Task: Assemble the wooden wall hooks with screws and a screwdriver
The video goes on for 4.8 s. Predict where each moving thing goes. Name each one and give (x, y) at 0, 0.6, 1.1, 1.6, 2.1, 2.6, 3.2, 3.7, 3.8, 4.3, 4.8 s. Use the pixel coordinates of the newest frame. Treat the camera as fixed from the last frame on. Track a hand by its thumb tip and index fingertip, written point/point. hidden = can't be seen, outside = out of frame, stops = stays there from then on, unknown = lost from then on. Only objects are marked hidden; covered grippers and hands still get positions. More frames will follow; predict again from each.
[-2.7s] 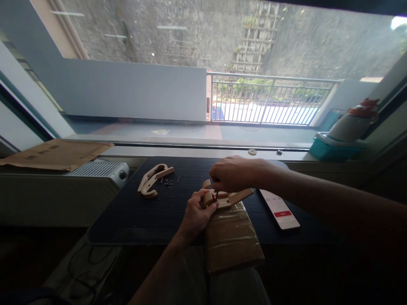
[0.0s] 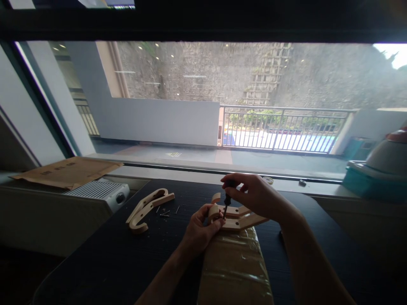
right hand: (228, 191)/(220, 183) (226, 189)/(217, 177) (228, 187)/(220, 176) (228, 185)/(222, 176) (229, 184)/(225, 177) (231, 183)/(227, 178) (231, 183)/(224, 175) (233, 184)/(225, 177) (232, 186)/(222, 177) stops

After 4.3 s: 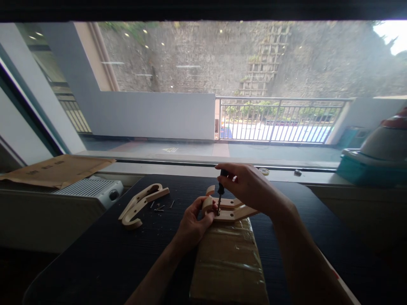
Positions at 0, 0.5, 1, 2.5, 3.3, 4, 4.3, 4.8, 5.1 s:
black-handled screwdriver: (221, 187) (221, 187) (222, 187) (219, 189) (218, 196) (216, 205) (216, 205) (215, 205) (215, 202)
left hand: (217, 213)/(215, 204) (216, 212)/(215, 205) (216, 212)/(215, 205) (220, 217)/(216, 202) (218, 224)/(213, 208) (218, 221)/(214, 208) (216, 224)/(218, 208) (215, 222)/(213, 219) (214, 224)/(214, 206)
right hand: (222, 178)/(214, 168) (222, 178)/(213, 168) (224, 176)/(215, 168) (221, 186)/(212, 170) (221, 193)/(213, 187) (217, 203)/(214, 203) (218, 205)/(215, 205) (216, 205)/(217, 207) (216, 203)/(212, 199)

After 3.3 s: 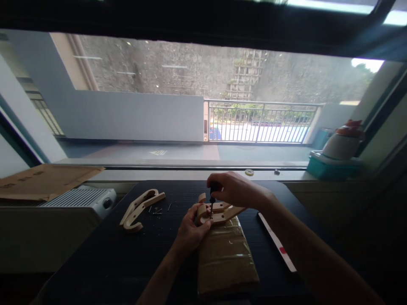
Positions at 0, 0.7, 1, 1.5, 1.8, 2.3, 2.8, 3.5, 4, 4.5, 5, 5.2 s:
black-handled screwdriver: (213, 197) (212, 204) (212, 204) (211, 204) (211, 201) (214, 202) (217, 211) (225, 223) (223, 217) (226, 216) (224, 216) (220, 214)
wooden wall hook: (219, 218) (218, 218) (219, 217) (219, 218) (218, 217) (219, 217) (222, 230) (228, 256) (229, 258) stops
wooden wall hook: (219, 206) (219, 206) (219, 206) (219, 206) (219, 206) (220, 207) (228, 222) (243, 253) stops
taped cardboard block: (225, 247) (225, 247) (225, 247) (225, 247) (225, 247) (225, 246) (219, 255) (208, 270) (205, 266) (206, 265) stops
left hand: (213, 220)/(208, 207) (213, 217)/(209, 207) (212, 220)/(213, 207) (211, 218)/(209, 216) (210, 220)/(209, 205) (211, 232)/(199, 218) unknown
right hand: (215, 194)/(208, 190) (213, 202)/(210, 202) (213, 203)/(211, 204) (212, 204)/(213, 206) (212, 202)/(209, 199) (220, 197)/(214, 198) (221, 210)/(225, 214) (227, 221)/(233, 223) (227, 217)/(226, 220) (231, 213)/(230, 217) (232, 213)/(228, 216) (222, 209)/(220, 213)

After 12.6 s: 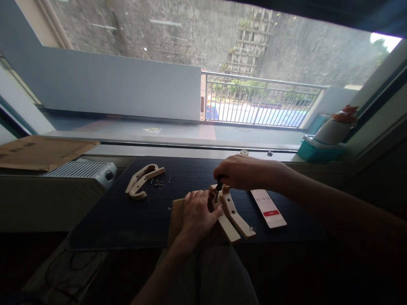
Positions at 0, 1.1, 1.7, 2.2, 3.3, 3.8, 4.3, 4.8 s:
left hand: (219, 205)/(215, 199) (219, 205)/(214, 199) (219, 205)/(214, 199) (219, 205)/(214, 199) (219, 204)/(214, 198) (219, 205)/(215, 199) (219, 205)/(215, 199) (222, 224)/(213, 195)

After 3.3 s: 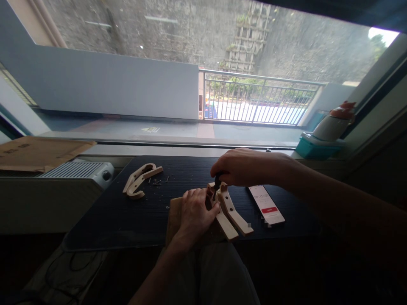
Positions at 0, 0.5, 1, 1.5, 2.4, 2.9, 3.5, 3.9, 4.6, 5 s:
left hand: (217, 202)/(212, 196) (217, 203)/(213, 197) (217, 203)/(213, 198) (220, 221)/(211, 193) (221, 232)/(212, 192) stops
right hand: (224, 180)/(214, 182) (219, 178)/(215, 179) (219, 176)/(221, 181) (224, 182)/(223, 184) (220, 181)/(215, 184) (221, 181)/(216, 184) (219, 184)/(219, 185) (223, 181)/(218, 186) (222, 180)/(218, 186) (221, 181)/(220, 183)

